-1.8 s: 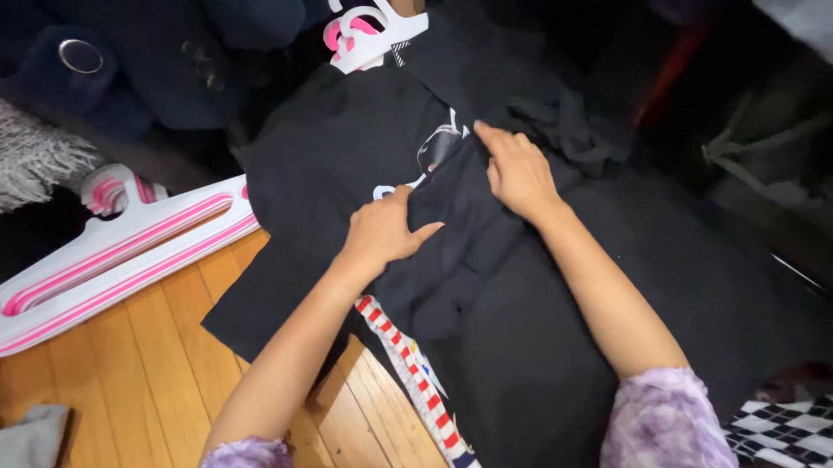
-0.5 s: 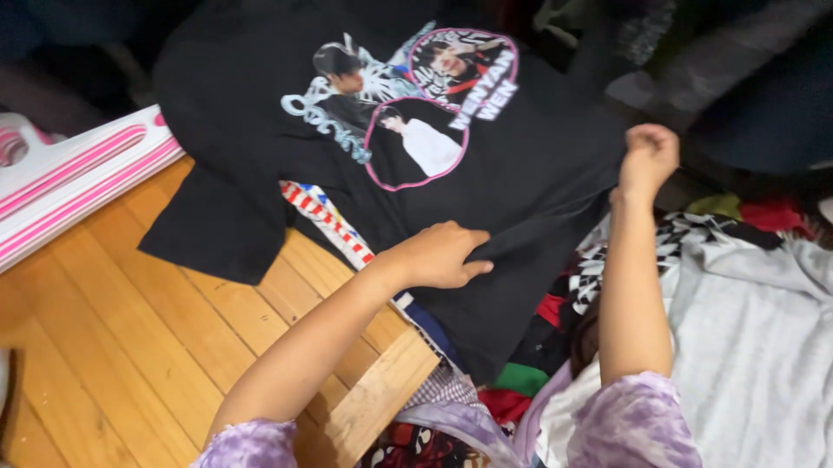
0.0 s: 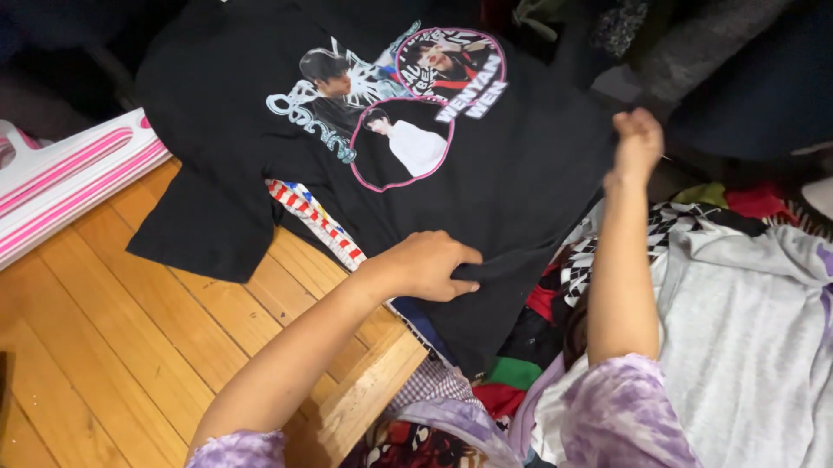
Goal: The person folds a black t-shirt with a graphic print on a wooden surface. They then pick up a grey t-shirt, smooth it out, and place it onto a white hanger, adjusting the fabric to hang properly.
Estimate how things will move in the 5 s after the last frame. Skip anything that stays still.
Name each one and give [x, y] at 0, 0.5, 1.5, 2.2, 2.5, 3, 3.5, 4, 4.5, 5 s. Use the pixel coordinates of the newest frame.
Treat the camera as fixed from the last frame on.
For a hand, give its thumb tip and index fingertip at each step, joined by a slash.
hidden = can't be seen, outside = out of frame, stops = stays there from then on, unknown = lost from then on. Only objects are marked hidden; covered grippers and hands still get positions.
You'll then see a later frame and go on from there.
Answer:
black t-shirt with graphic print: [394, 120] [409, 114] [376, 140] [369, 135] [385, 126] [373, 128] [372, 117] [396, 113] [392, 106] [374, 102]
left hand: [475, 286]/[474, 273] [488, 316]/[508, 296] [293, 221]/[270, 182] [155, 259]/[167, 275] [147, 250]/[132, 253] [62, 245]/[79, 247] [179, 34]/[184, 42] [295, 82]/[274, 59] [188, 77]/[154, 82] [154, 65]/[114, 44]
right hand: [617, 115]/[637, 109] [645, 131]/[659, 110] [316, 208]/[311, 187] [235, 236]/[229, 231] [240, 254]/[220, 246] [193, 281]/[200, 271] [302, 116]/[321, 141] [346, 98]/[347, 93] [253, 19]/[264, 2] [210, 13]/outside

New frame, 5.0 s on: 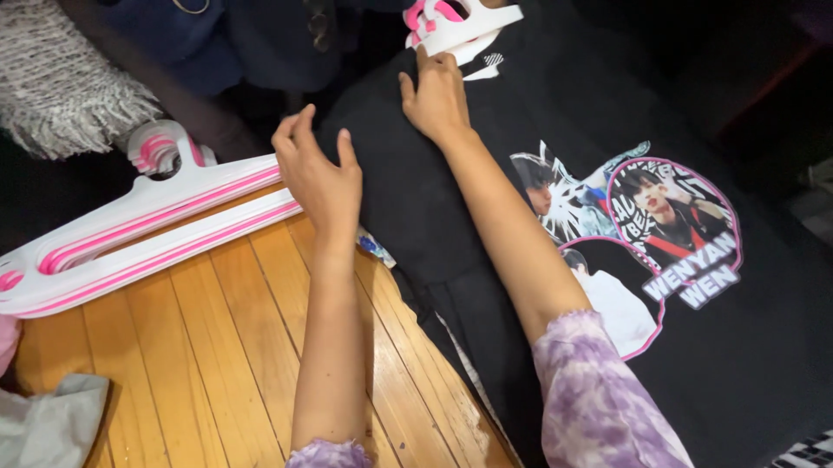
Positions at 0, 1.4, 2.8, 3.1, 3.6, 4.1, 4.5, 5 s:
black t-shirt with graphic print: [573, 241] [577, 245] [589, 262] stops
left hand: [340, 134]/[311, 108] [479, 200]/[468, 168] [595, 331]/[590, 285] [589, 355]/[566, 298] [614, 319]/[589, 264] [609, 314]/[586, 266] [622, 384]/[601, 321] outside/[719, 420]
right hand: [402, 74]/[418, 44] [503, 156]/[517, 151] [587, 214]/[600, 184] [573, 258]/[592, 208] [618, 219]/[639, 187] [630, 191]/[659, 159] [660, 257]/[686, 224] [714, 268]/[746, 238]

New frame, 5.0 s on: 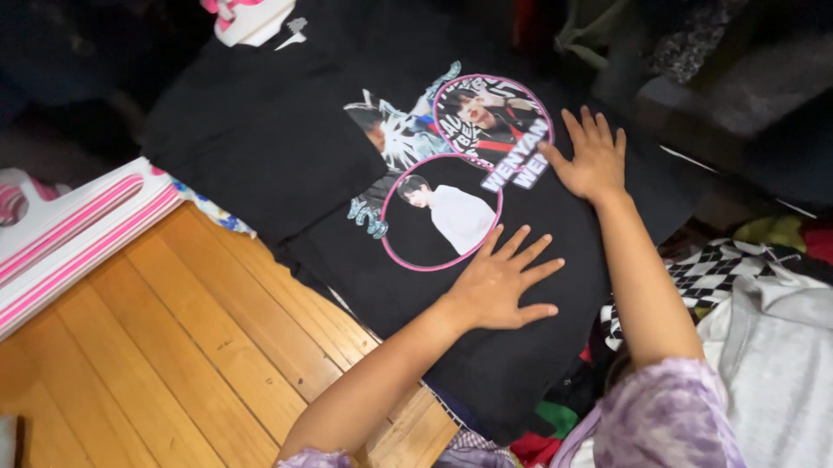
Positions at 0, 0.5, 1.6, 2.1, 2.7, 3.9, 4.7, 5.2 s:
black t-shirt with graphic print: [429, 162] [429, 162] [429, 162] [375, 164] [69, 416] stops
left hand: [555, 312]/[561, 264] [507, 277]/[502, 233] [280, 190]/[263, 163] [270, 188]/[254, 159] [269, 190]/[255, 161] [41, 362]/[10, 345] outside outside
right hand: [542, 144]/[564, 112] [567, 164]/[598, 136] [283, 82]/[310, 40] [273, 74]/[293, 64] [275, 80]/[284, 51] [195, 304]/[184, 258] outside outside

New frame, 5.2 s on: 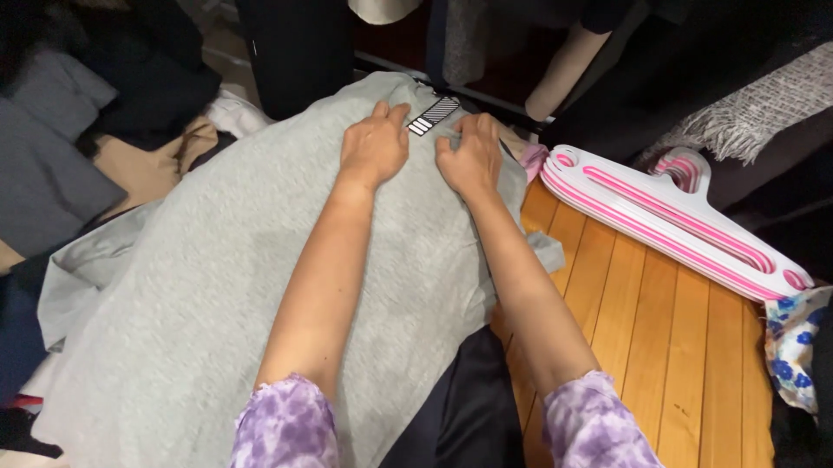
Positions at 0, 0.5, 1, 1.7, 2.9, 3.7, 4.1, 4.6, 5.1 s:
grey t-shirt: [273, 279] [273, 279] [272, 270] [278, 288] [291, 282] [298, 287] [299, 276] [301, 290] [297, 294]
plain black shirt: [469, 409] [469, 409] [469, 409] [469, 409] [472, 147] [440, 134] stops
left hand: [405, 131]/[408, 111] [393, 133]/[420, 114] [401, 141]/[405, 132] [382, 117]/[387, 116] [367, 120]/[363, 114] [250, 44]/[252, 18] [380, 168]/[361, 106] [282, 132]/[291, 117] [293, 132]/[280, 80]
right hand: [441, 142]/[456, 134] [443, 181]/[458, 208] [461, 167]/[475, 156] [410, 198]/[409, 194] [403, 125]/[406, 115] [376, 173]/[382, 138] [459, 145]/[448, 151] [390, 210]/[401, 194] [414, 157]/[399, 170]

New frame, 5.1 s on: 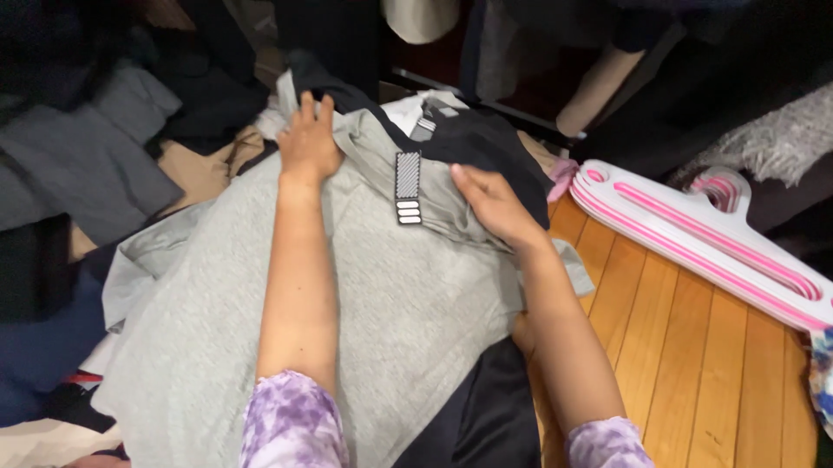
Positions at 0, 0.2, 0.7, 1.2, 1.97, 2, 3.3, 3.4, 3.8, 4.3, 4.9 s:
grey t-shirt: [332, 299] [341, 293] [339, 286] [342, 303] [329, 378] [329, 382] [295, 361] [294, 359] [314, 353] [311, 354] [312, 366]
plain black shirt: [482, 156] [482, 156] [441, 129] [452, 192] [452, 192] [452, 192] [413, 200] [413, 209] [413, 209] [424, 189] [416, 211]
left hand: [337, 146]/[328, 98] [350, 141]/[340, 91] [324, 117]/[315, 85] [347, 152]/[350, 135] [351, 288]/[333, 245] [357, 297]/[333, 244] [283, 217]/[203, 194] [285, 220]/[192, 193] [302, 193]/[238, 156] [132, 198]/[130, 199] [289, 244]/[302, 237]
right hand: [452, 173]/[436, 185] [409, 132]/[414, 108] [435, 94]/[436, 93] [418, 210]/[426, 183] [456, 314]/[467, 304] [448, 319]/[463, 301] [394, 149]/[425, 111] [388, 167]/[420, 112] [381, 246]/[350, 214] [334, 148]/[334, 149] [392, 251]/[386, 238]

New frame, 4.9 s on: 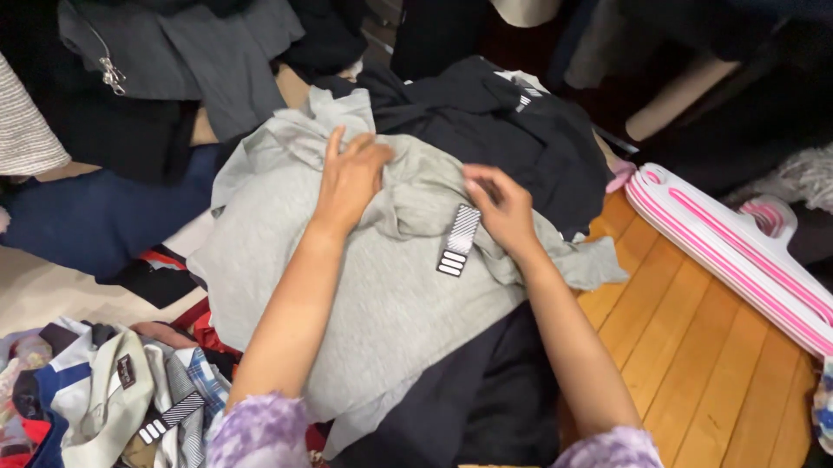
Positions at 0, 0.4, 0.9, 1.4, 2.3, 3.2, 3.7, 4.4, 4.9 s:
grey t-shirt: [377, 266] [382, 279] [462, 291] [522, 355] [568, 359] [622, 375] [665, 384] [697, 388] [678, 384]
plain black shirt: [495, 143] [495, 143] [495, 143] [495, 143] [495, 143] [495, 143] [495, 143] [495, 143] [476, 254]
left hand: [381, 161]/[392, 157] [382, 245]/[377, 185] [454, 185]/[478, 192] [566, 262]/[514, 253] [587, 256]/[563, 230] [595, 248]/[579, 231] [589, 240]/[579, 217] [565, 289]/[588, 274] [489, 209]/[489, 206]
right hand: [468, 184]/[466, 171] [517, 251]/[511, 236] [658, 261]/[653, 248] [794, 354]/[789, 366] [649, 461]/[646, 445] outside/[651, 434] [772, 458]/[756, 438] [664, 412]/[659, 393] [523, 275]/[533, 269]

